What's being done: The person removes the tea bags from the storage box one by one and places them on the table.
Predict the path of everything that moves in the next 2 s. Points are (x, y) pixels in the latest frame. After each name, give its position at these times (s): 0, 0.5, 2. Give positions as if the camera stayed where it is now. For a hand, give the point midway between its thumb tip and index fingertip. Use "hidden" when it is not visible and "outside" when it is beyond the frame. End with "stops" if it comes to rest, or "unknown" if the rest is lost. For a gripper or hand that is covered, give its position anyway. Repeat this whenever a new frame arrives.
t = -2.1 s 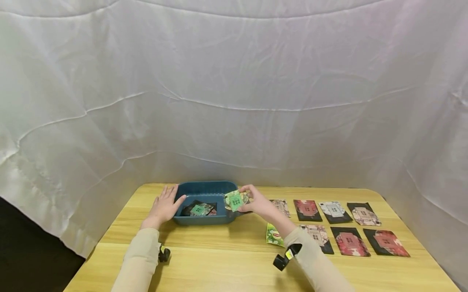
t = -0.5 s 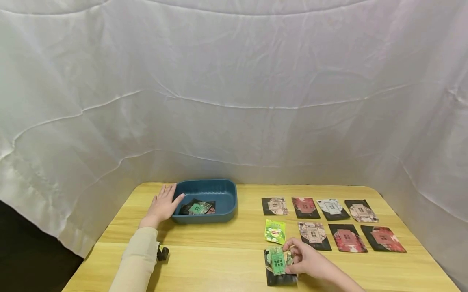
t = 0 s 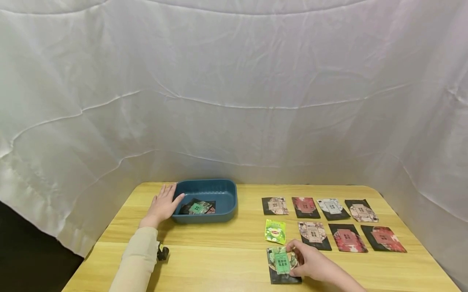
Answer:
right hand: (288, 263) (287, 253) (220, 193)

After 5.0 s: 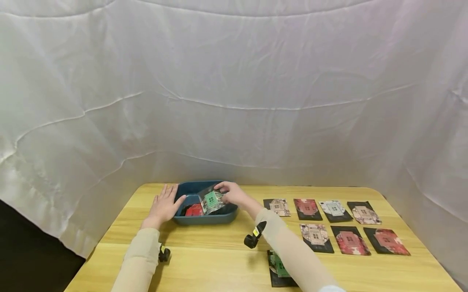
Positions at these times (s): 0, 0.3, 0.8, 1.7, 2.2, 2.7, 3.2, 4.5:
green-label tea bag with dark gray print: (211, 200) (221, 197) (244, 200) (298, 236) (321, 262) (328, 272) stops
right hand: (220, 196) (232, 193) (255, 197) (310, 230) (332, 253) (342, 266) (342, 258) (244, 204)

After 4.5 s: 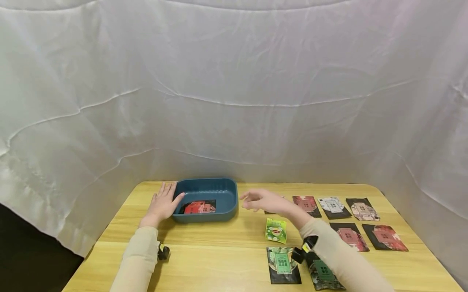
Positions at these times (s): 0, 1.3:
right hand: (243, 202) (198, 194)

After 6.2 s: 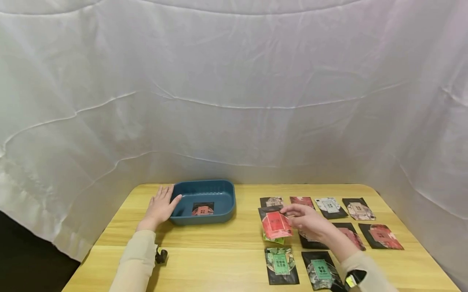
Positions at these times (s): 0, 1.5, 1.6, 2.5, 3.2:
bright red and black tea bag: (275, 222) hidden hidden (360, 274) (360, 274)

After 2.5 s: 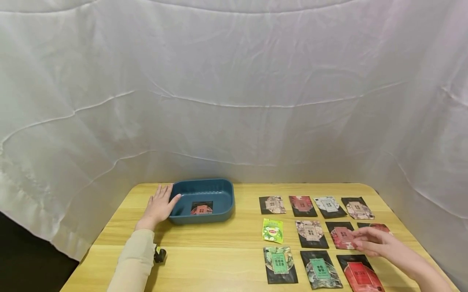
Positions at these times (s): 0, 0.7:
right hand: (355, 238) (298, 211)

